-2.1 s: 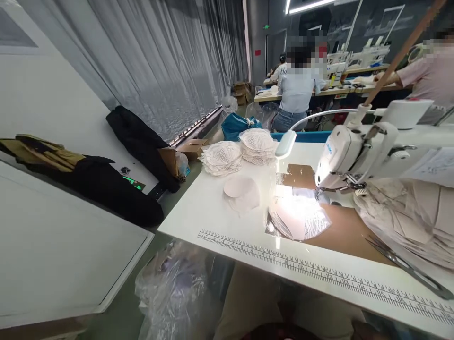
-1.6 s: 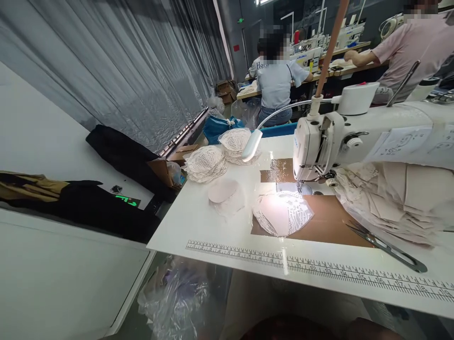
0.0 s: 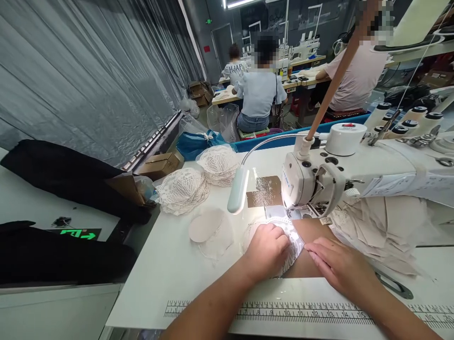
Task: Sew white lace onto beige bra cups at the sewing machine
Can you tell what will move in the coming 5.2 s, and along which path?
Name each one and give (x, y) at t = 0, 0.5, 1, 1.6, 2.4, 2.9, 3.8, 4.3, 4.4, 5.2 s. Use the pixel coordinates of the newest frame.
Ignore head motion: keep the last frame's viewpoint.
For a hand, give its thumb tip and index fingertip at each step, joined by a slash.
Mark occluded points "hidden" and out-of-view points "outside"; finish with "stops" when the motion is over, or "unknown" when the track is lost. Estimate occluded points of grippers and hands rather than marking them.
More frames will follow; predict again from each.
white lace bra cup piece: (279, 243) (281, 244) (278, 241) (276, 242) (278, 239) (272, 220) (262, 210) (271, 230) (274, 238) (276, 238)
left hand: (287, 245)/(284, 251) (286, 247)/(287, 251) (288, 253)/(299, 247) (294, 255)/(301, 248) (283, 253)/(293, 232) (276, 231)/(287, 216) (277, 223)/(288, 215) (277, 227)/(272, 227) (277, 230)/(270, 236) (287, 236)/(291, 224)
right hand: (315, 253)/(306, 251) (321, 256)/(302, 253) (322, 257)/(303, 254) (319, 253)/(299, 247) (320, 253)/(302, 250) (309, 237)/(295, 235) (309, 233)/(290, 223) stops

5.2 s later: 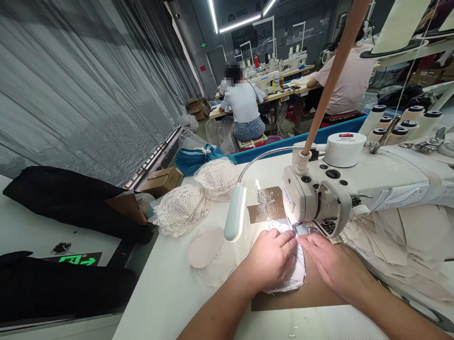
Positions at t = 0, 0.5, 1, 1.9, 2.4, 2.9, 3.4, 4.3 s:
white lace bra cup piece: (284, 257) (278, 245) (274, 235) (274, 232) stops
left hand: (295, 256)/(299, 241) (292, 255)/(299, 239) (290, 246)/(296, 234) (292, 254)/(298, 245) (293, 255)/(295, 251) (296, 255)/(299, 239) (293, 249)/(287, 256) (297, 252)/(296, 247)
right hand: (318, 251)/(298, 240) (318, 250)/(297, 239) (318, 251)/(296, 239) (319, 251)/(297, 238) (319, 260)/(297, 249) (323, 251)/(298, 239) (318, 249)/(300, 242) (319, 251)/(296, 239)

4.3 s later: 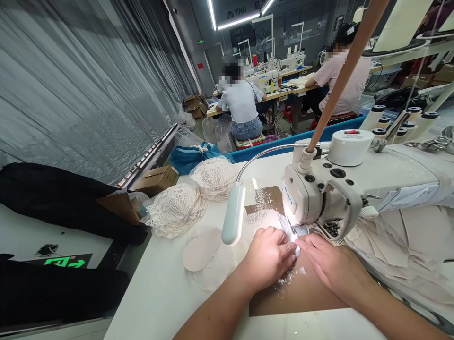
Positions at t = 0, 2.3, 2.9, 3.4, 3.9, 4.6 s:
white lace bra cup piece: (274, 230) (240, 339) (301, 289) (303, 292) (291, 274) (286, 269)
left hand: (297, 254)/(295, 248) (227, 310)/(227, 288) (286, 252)/(290, 237) (302, 271)/(302, 255) (296, 262)/(297, 238) (300, 275)/(296, 254)
right hand: (319, 253)/(296, 241) (311, 257)/(300, 251) (309, 269)/(311, 273) (310, 259)/(300, 250) (309, 250)/(300, 244) (317, 249)/(300, 244)

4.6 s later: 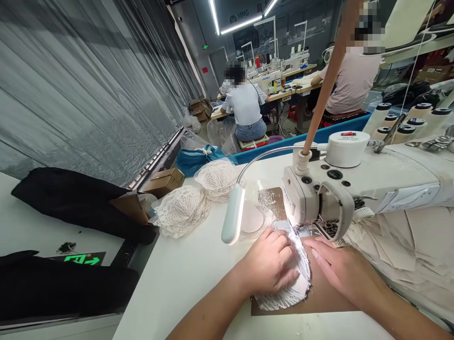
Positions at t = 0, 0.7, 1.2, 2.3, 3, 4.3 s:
white lace bra cup piece: (287, 269) (286, 263) (286, 261) (278, 257) (276, 257) (283, 256)
left hand: (301, 276)/(298, 255) (290, 264)/(297, 250) (291, 269)/(301, 252) (269, 245)/(260, 251) (271, 251)/(264, 242) (287, 256)/(299, 239)
right hand: (319, 251)/(302, 245) (318, 257)/(300, 250) (320, 257)/(299, 249) (307, 271)/(302, 274) (307, 275)/(300, 273) (319, 254)/(298, 240)

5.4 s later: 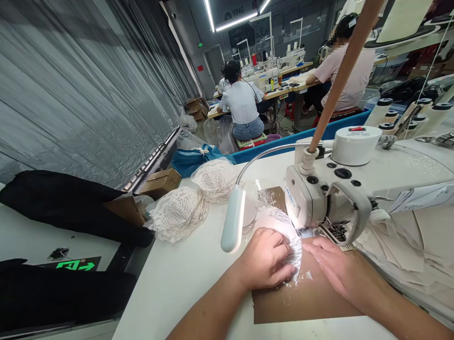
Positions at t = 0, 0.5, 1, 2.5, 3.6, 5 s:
left hand: (296, 267)/(291, 256) (289, 252)/(280, 261) (295, 267)/(298, 250) (294, 273)/(301, 261) (296, 259)/(303, 243) (300, 272)/(291, 242)
right hand: (323, 256)/(301, 246) (323, 256)/(301, 248) (326, 265)/(299, 252) (332, 278)/(303, 272) (324, 271)/(311, 274) (324, 258)/(301, 244)

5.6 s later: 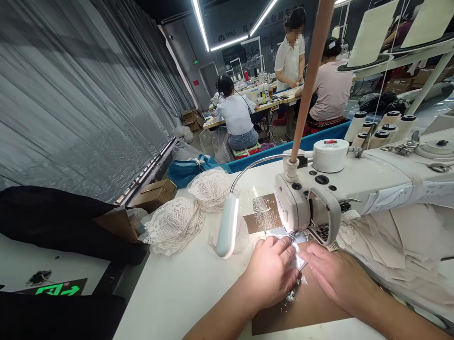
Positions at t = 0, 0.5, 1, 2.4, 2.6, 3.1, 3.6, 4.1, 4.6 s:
white lace bra cup piece: (282, 253) (283, 255) (279, 249) (270, 253) (266, 254) (266, 252) (272, 250) (276, 257) (276, 255)
left hand: (301, 272)/(298, 250) (300, 273)/(297, 253) (280, 298)/(292, 274) (273, 247)/(269, 253) (270, 246)/(267, 251) (278, 287)/(277, 278) (285, 272)/(269, 280) (290, 305)/(285, 282) (297, 279)/(298, 273)
right hand: (316, 263)/(297, 256) (315, 263)/(299, 260) (311, 261)/(298, 259) (278, 278)/(278, 268) (274, 261)/(272, 259) (286, 268)/(284, 275) (297, 265)/(293, 270) (324, 311)/(305, 304) (326, 289)/(311, 288)

